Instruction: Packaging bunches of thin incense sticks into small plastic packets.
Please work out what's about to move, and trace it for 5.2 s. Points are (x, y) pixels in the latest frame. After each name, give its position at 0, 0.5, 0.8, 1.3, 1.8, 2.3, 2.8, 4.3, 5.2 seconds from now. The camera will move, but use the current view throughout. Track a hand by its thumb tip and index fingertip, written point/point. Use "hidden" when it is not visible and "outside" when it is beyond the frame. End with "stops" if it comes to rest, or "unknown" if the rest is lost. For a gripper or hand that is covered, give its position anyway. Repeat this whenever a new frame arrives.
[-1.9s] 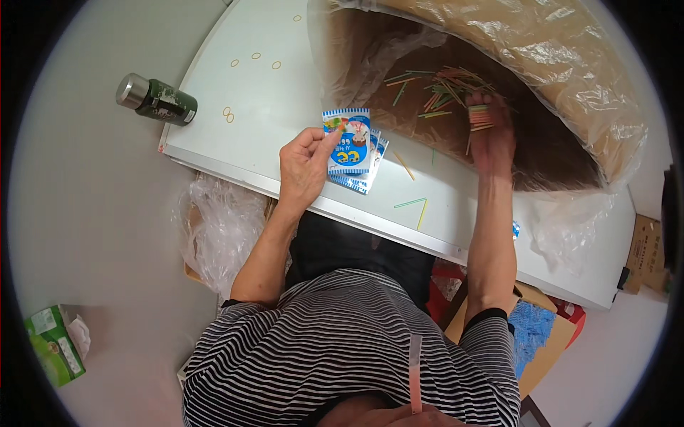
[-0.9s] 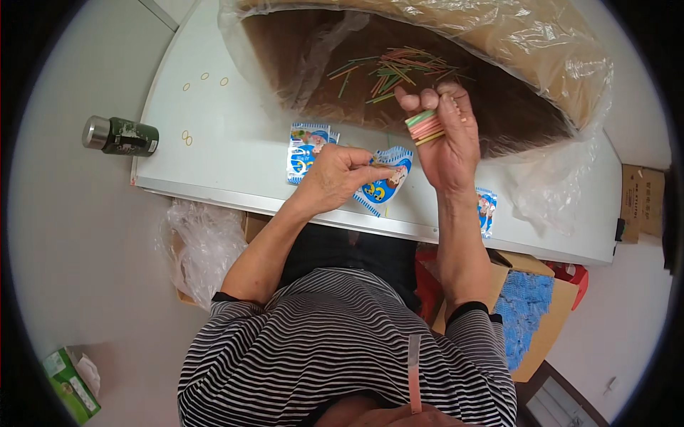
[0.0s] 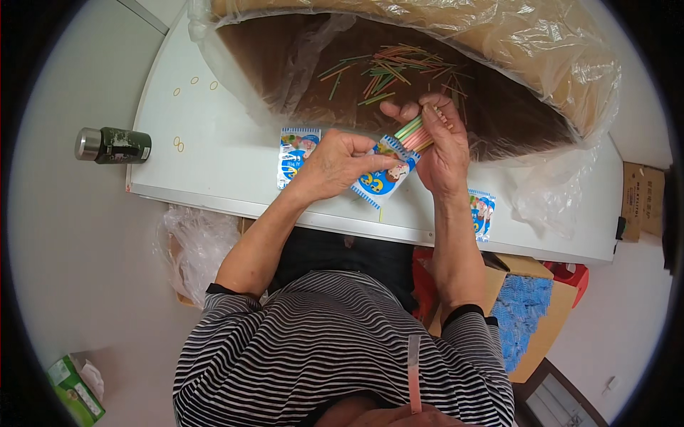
small blue and white plastic packet: (384, 171) (386, 158) (386, 159) (386, 150) (391, 84) (390, 87) (464, 206) stops
bunch of thin colored sticks: (416, 133) (427, 117) (422, 117) (408, 121) hidden hidden hidden hidden hidden
left hand: (392, 163)/(385, 169) (392, 147)/(388, 156) (394, 148)/(392, 157) (391, 136)/(390, 143) (395, 67)/(398, 68) (396, 91)/(397, 77) (294, 164)/(275, 165) (398, 140)/(395, 107) (399, 38)/(400, 28)
right hand: (432, 111)/(423, 99) (452, 96)/(444, 85) (448, 98)/(439, 87) (420, 101)/(410, 92) (415, 67)/(408, 61) (406, 91)/(404, 88) (474, 197)/(476, 197) (407, 67)/(394, 58) (413, 61)/(407, 70)

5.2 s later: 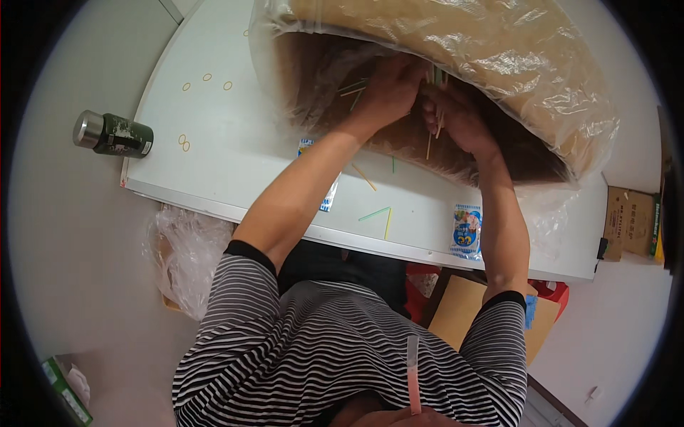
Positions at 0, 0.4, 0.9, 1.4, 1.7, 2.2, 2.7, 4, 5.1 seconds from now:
small blue and white plastic packet: (315, 173) (315, 173) (315, 173) (318, 171) (312, 167) (340, 168) (407, 160) (415, 146) (456, 172)
bunch of thin colored sticks: (437, 88) (439, 104) (440, 102) (432, 107) (429, 105) (450, 106) (460, 115) (432, 114) hidden
left hand: (424, 68)/(425, 57) (426, 72)/(428, 56) (429, 98)/(422, 78) (320, 170)/(291, 165) (307, 164)/(294, 170) (335, 159)/(336, 163) (402, 152)/(399, 155) (414, 134)/(416, 134) (356, 140)/(344, 129)
right hand: (431, 89)/(423, 97) (431, 87)/(425, 94) (438, 86)/(428, 88) (423, 108)/(417, 103) (423, 106)/(412, 101) (462, 90)/(447, 81) (482, 97)/(466, 77) (438, 105)/(425, 96) (466, 169)/(464, 171)

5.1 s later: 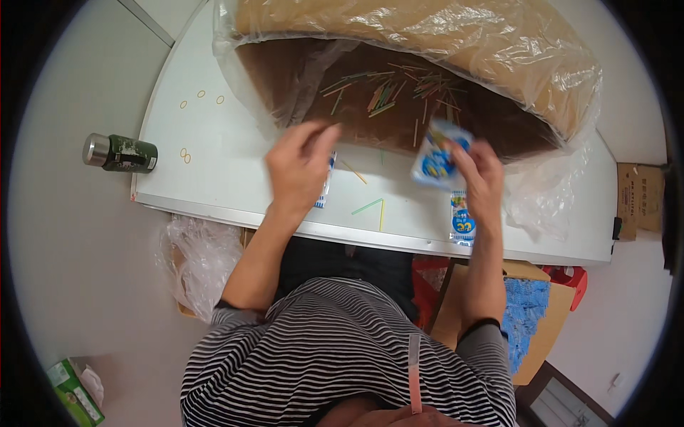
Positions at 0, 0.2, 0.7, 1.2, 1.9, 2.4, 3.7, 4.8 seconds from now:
small blue and white plastic packet: (441, 155) (466, 219) stops
left hand: (338, 135)/(326, 126) (300, 168)/(280, 168) (375, 152)/(371, 119) (368, 162)/(365, 125) (362, 157)/(363, 126) (359, 158)/(361, 126) (384, 68)/(393, 74) (301, 159)/(275, 156)
right hand: (454, 152)/(453, 155) (475, 204)/(477, 210) (411, 114)/(396, 96) (387, 90)/(382, 81) (438, 72)/(433, 63) (431, 97)/(417, 70) (398, 76)/(389, 85) (391, 93)/(388, 85)

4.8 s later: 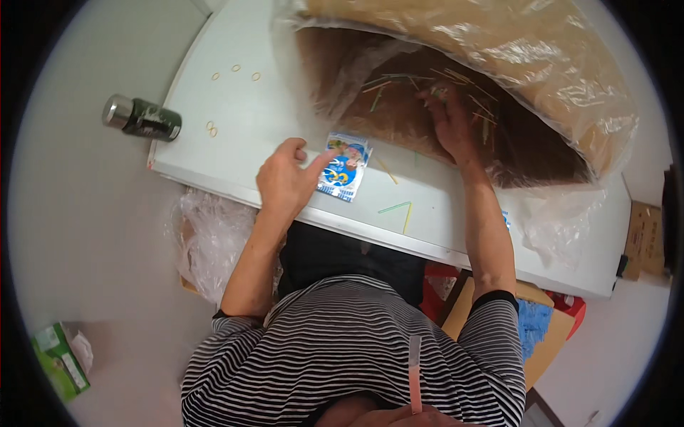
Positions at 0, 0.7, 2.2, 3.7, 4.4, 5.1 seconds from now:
small blue and white plastic packet: (343, 167) (334, 164) (338, 147) (410, 162) (408, 168) (402, 172)
bunch of thin colored sticks: (438, 94) (437, 97) (453, 94) (446, 123) (452, 124) (448, 131)
left hand: (333, 151)/(306, 144) (320, 156)/(315, 153) (321, 139)/(325, 137) (403, 156)/(404, 158) (406, 164)/(403, 170) (405, 165)/(404, 171)
right hand: (429, 99)/(427, 90) (431, 95)/(429, 89) (455, 84)/(452, 73) (457, 113)/(456, 104) (464, 116)/(462, 107) (459, 122)/(459, 114)

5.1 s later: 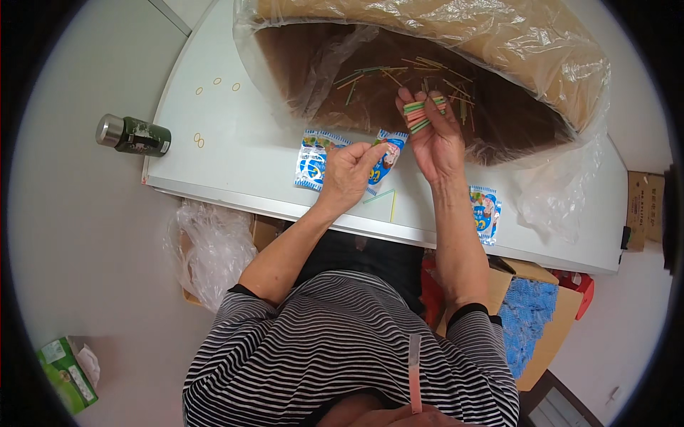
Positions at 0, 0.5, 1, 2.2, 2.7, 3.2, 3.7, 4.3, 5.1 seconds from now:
small blue and white plastic packet: (384, 160) (394, 163) (395, 163) (465, 215) (460, 206) stops
bunch of thin colored sticks: (422, 113) (419, 121) (402, 133) hidden hidden hidden hidden hidden hidden
left hand: (385, 153)/(385, 159) (392, 155)/(396, 156) (394, 151)/(396, 147) (315, 163)/(299, 157) (392, 146)/(393, 122) (375, 147)/(381, 139) (373, 119)/(370, 120) (354, 84)/(354, 84) (386, 66)/(384, 64)
right hand: (432, 103)/(431, 95) (429, 110)/(426, 99) (417, 121)/(401, 112) (477, 189)/(486, 187) (439, 64)/(436, 53) (427, 69)/(426, 63) (431, 69)/(429, 62) (381, 67)/(376, 53) (415, 72)/(403, 70)

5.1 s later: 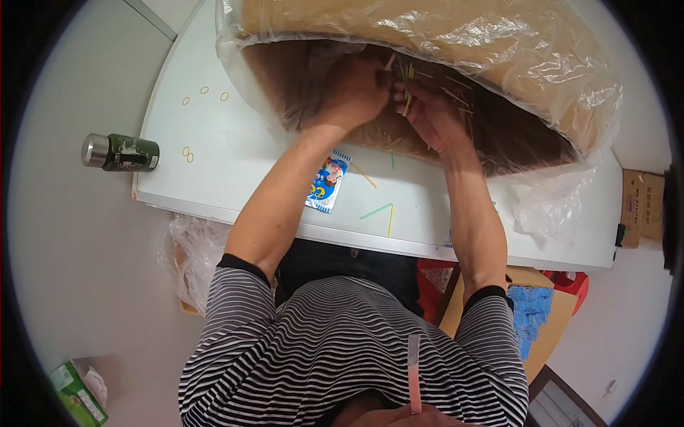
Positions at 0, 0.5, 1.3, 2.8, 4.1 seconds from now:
bunch of thin colored sticks: (407, 89) (430, 98) hidden (464, 93) (425, 98)
left hand: (383, 74)/(381, 71) (414, 83)/(418, 79) (389, 83)/(393, 64) (429, 108)/(420, 101) (378, 83)/(407, 88)
right hand: (413, 80)/(401, 78) (440, 77)/(428, 78) (430, 84)/(430, 61) (475, 78)/(458, 76) (438, 73)/(425, 82)

